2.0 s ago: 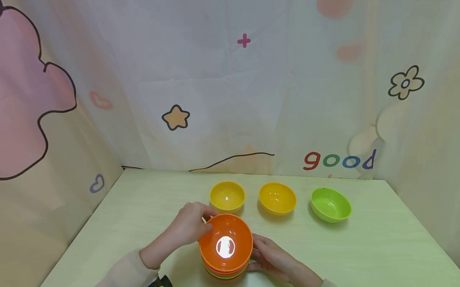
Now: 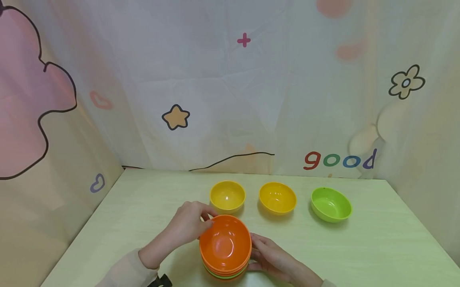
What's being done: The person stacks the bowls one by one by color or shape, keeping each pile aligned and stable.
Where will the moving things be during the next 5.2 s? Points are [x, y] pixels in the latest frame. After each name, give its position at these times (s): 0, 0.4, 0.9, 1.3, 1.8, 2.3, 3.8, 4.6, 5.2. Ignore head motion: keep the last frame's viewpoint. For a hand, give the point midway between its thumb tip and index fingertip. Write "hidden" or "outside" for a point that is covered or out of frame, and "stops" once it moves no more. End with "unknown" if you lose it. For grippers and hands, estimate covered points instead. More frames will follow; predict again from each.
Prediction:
left hand: [218, 216] [219, 217] [218, 218] [218, 218] [218, 218] [218, 218] [211, 193] [211, 185] [214, 185]

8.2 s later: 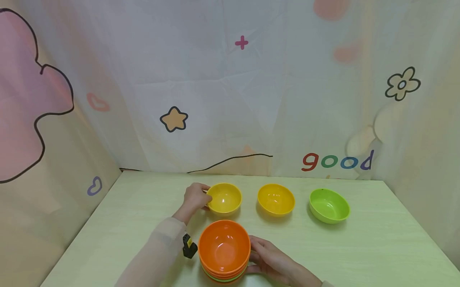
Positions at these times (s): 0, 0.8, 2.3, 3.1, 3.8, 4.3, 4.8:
yellow plastic bowl: [224, 199] [218, 201] [211, 198] [218, 211] [222, 226] [222, 234] [223, 238]
left hand: [213, 191] [208, 192] [203, 185] [212, 194] [216, 205] [216, 211] [217, 214]

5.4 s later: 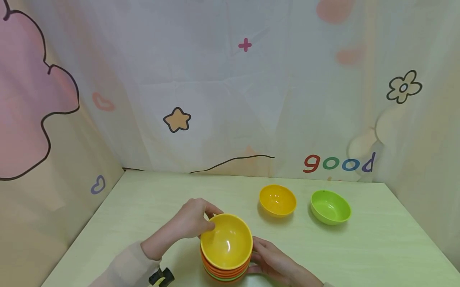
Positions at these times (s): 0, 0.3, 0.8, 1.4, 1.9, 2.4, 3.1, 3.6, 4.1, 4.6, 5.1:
left hand: [221, 217] [221, 217] [222, 216] [223, 217] [222, 214] [222, 214] [222, 215] [221, 215] [221, 215] [216, 209] [210, 215]

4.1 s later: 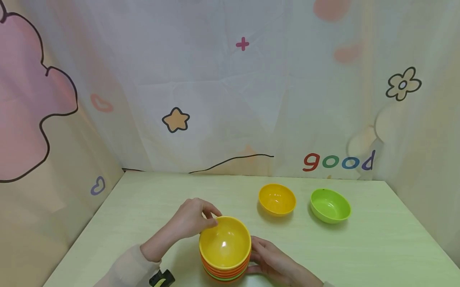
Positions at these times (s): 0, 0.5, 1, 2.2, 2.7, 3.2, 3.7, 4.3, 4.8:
left hand: [221, 215] [215, 209] [209, 215] [209, 229] stops

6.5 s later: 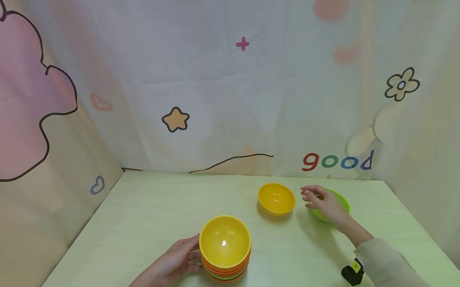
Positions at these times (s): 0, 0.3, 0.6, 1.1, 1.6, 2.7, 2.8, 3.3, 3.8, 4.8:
right hand: [299, 187] [308, 184] [317, 184] [332, 184] [339, 191] [337, 198] [337, 198] [339, 199] [340, 200] [333, 200]

